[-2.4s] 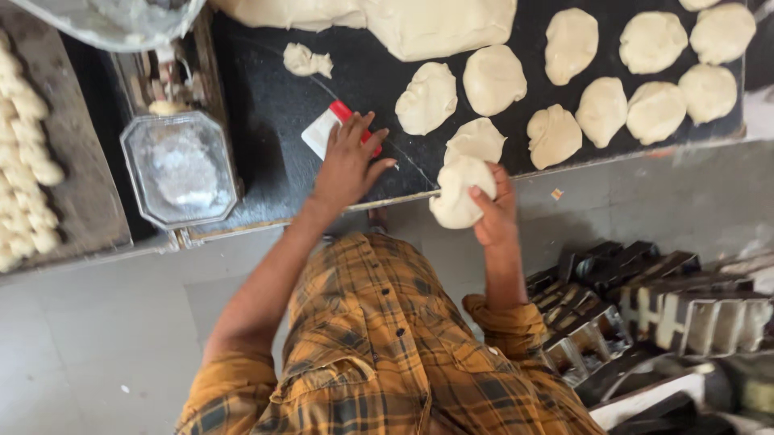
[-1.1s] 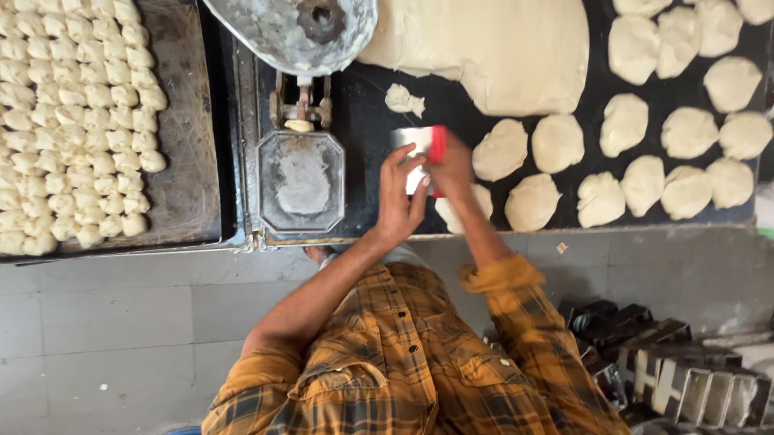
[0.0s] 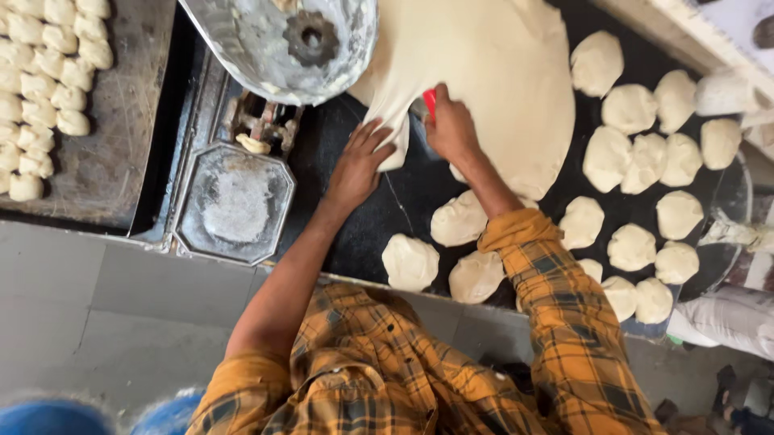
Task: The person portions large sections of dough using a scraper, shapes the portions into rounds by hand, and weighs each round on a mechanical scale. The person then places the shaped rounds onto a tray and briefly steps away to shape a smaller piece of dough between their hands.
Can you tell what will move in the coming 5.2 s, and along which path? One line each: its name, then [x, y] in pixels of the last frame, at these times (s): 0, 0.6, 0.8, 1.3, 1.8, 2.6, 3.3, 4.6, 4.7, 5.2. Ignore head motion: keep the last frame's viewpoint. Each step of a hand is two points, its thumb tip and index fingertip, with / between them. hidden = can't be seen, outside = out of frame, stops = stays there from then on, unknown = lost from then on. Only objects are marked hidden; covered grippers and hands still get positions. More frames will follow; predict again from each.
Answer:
dough scraper with red handle: [424, 105] [384, 104] [395, 121] [368, 88] [417, 145] [405, 179] stops
round dough portion: [389, 143] [369, 146] [377, 145] [375, 150] [376, 166] [344, 189] [345, 192] [363, 241] [352, 255] [235, 242]
left hand: [375, 167]/[392, 150] [370, 152]/[357, 149] [389, 132]/[357, 113] [378, 134]/[347, 114] [393, 187]/[362, 139] [358, 200]/[328, 159] [360, 204]/[330, 168] [356, 251]/[320, 211] [339, 261]/[317, 220] [220, 222]/[175, 179]
right hand: [427, 122]/[439, 97] [395, 112]/[397, 85] [394, 124]/[407, 104] [378, 96]/[380, 70] [416, 133]/[430, 113] [384, 105]/[413, 73] [400, 178]/[407, 161] [380, 231]/[394, 211] [374, 243]/[388, 221] [250, 249]/[264, 206]

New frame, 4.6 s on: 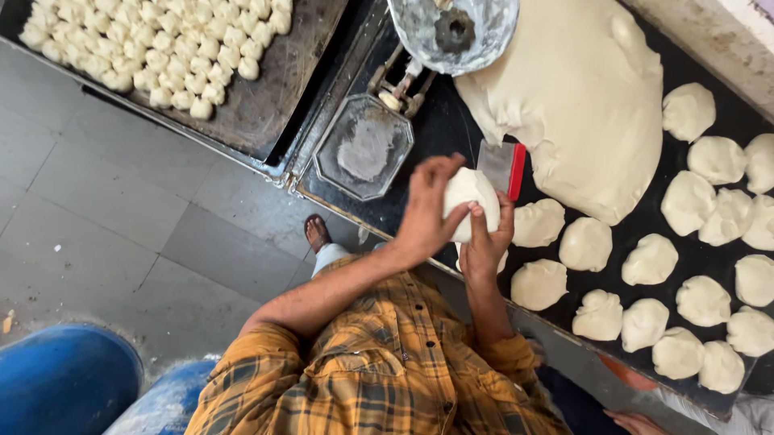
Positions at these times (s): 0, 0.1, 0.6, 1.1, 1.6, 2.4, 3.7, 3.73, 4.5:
round dough portion: [469, 203] [458, 212] [372, 175] [365, 158] stops
left hand: [468, 204]/[451, 160] [454, 207]/[441, 172] [367, 155]/[339, 119] [182, 81]/[181, 65] [306, 123]/[307, 109] [332, 137]/[335, 124] [340, 148]/[323, 117] [344, 149]/[326, 116] [327, 154]/[307, 125]
right hand: [477, 207]/[491, 194] [473, 212]/[487, 198] [381, 184]/[399, 154] [467, 193]/[474, 185] [444, 210]/[448, 203] [453, 202]/[454, 195] [423, 188]/[424, 179] [423, 184]/[424, 176] [497, 148]/[498, 140]

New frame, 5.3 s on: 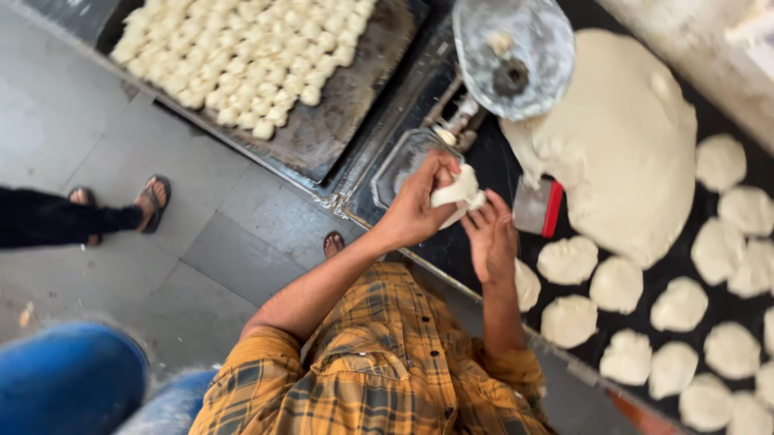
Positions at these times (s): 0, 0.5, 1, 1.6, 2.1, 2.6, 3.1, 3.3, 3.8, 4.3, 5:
dough scraper with red handle: [537, 207] [537, 207] [537, 207] [537, 207] [537, 207] [537, 207] [537, 207] [537, 207] [537, 207] [537, 207] [529, 191]
round dough portion: [457, 195] [509, 291] [512, 311] [625, 366] [677, 346] outside [703, 429] [748, 365] [689, 300] [698, 311] [698, 311]
round dough portion: [678, 304] [678, 304] [678, 304] [678, 304] [678, 304] [678, 304] [667, 310] [664, 299] [672, 307] [679, 292] [664, 289]
left hand: [460, 205]/[457, 172] [520, 288]/[521, 257] [537, 304]/[532, 300] [604, 344]/[589, 323] [681, 323]/[675, 323] [699, 321]/[711, 292] [678, 320]/[690, 307] [678, 307]/[678, 287] [681, 323]/[708, 300] [673, 335]/[694, 323] [492, 230]/[496, 217]
right hand: [505, 217]/[490, 191] [503, 297]/[513, 285] [515, 328]/[534, 314] [637, 376]/[638, 367] [667, 347]/[698, 342] outside outside/[724, 431] [748, 370]/[771, 376] [688, 305]/[730, 309] [719, 342]/[742, 342] [504, 205]/[559, 194]

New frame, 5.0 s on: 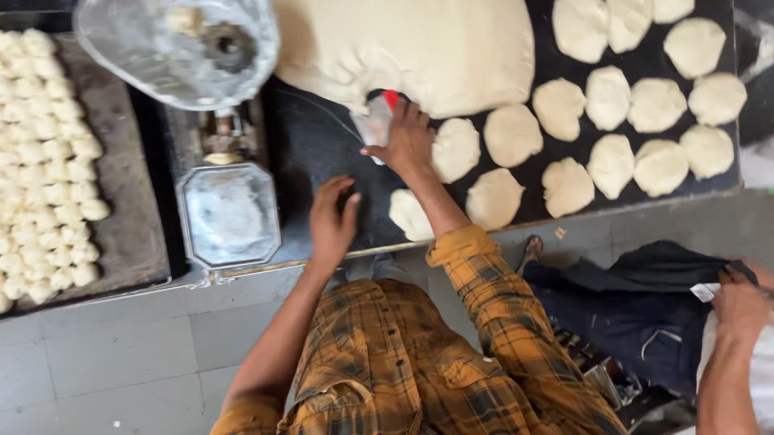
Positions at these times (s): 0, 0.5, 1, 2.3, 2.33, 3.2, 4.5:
dough scraper with red handle: [379, 121] [442, 54] [346, 60] [345, 91] [338, 89] [399, 127] [391, 128]
round dough portion: hidden hidden [338, 94] [343, 139] [342, 139] [351, 161] [192, 233]
left hand: [356, 196]/[350, 182] [372, 90]/[349, 25] [359, 113]/[357, 86] [349, 134]/[311, 125] [350, 136]/[311, 127] [356, 162]/[329, 152] [148, 205]/[121, 190]
right hand: [366, 152]/[403, 104] [433, 68]/[438, 43] [371, 65]/[355, 39] [371, 101]/[358, 83] [360, 98]/[346, 84] [401, 109]/[400, 103] [390, 125]/[401, 104]

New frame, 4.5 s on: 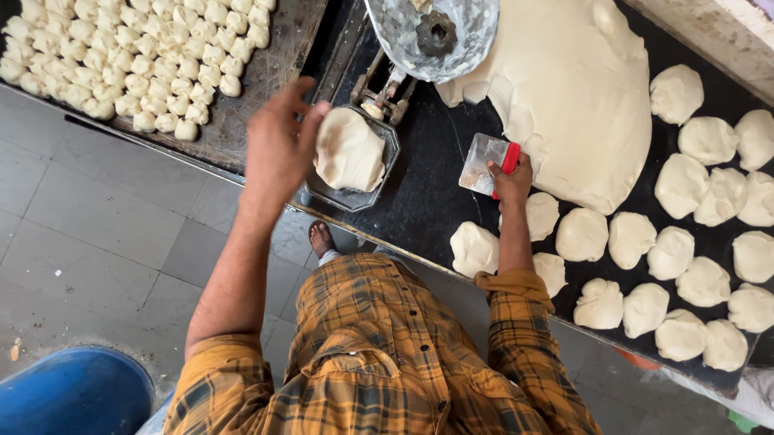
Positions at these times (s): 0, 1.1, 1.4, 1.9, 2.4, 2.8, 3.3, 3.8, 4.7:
left hand: [326, 107]/[310, 82] [329, 169]/[312, 129] [351, 195]/[331, 135] [366, 207]/[377, 153] [376, 173]/[384, 152] [383, 215]/[420, 176] [335, 184]/[344, 165] [294, 181]/[296, 168] [323, 138]/[299, 96]
right hand: [489, 162]/[508, 152] [474, 155]/[498, 144] [413, 177]/[417, 155] [370, 194]/[382, 161] [438, 285]/[433, 285] [484, 149]/[502, 122] [457, 201]/[455, 194] [437, 206]/[435, 199] [415, 174]/[420, 168]

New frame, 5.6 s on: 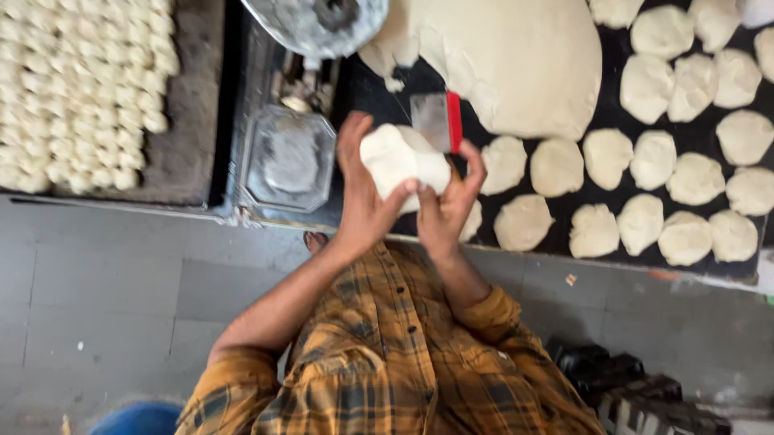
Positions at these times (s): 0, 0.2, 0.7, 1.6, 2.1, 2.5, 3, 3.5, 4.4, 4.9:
dough scraper with red handle: [435, 121] [435, 121] [451, 128] [530, 235] [435, 207] [366, 119] [389, 92] [401, 114] [403, 9] [382, 43]
mechanical balance scale: [305, 82] [305, 82] [305, 82] [305, 82] [299, 86] [314, 81] [299, 19] [299, 25] stops
round dough portion: [404, 164] [400, 186] [404, 179] [442, 147] [435, 142] stops
left hand: [410, 175]/[363, 134] [406, 178]/[394, 160] [406, 159]/[398, 159] [452, 167]/[435, 141] [238, 195]/[283, 165] [260, 170]/[296, 155] [248, 116]/[281, 101] [242, 135]/[275, 117] [381, 57]/[382, 27] [369, 118]/[371, 83]
right hand: [415, 184]/[452, 150] [440, 188]/[444, 141] [439, 125]/[453, 97] [531, 232]/[539, 213] [444, 199]/[444, 189] [378, 103]/[364, 99] [401, 88]/[398, 78] [409, 113]/[413, 103] [412, 17]/outside [401, 44]/[389, 10]

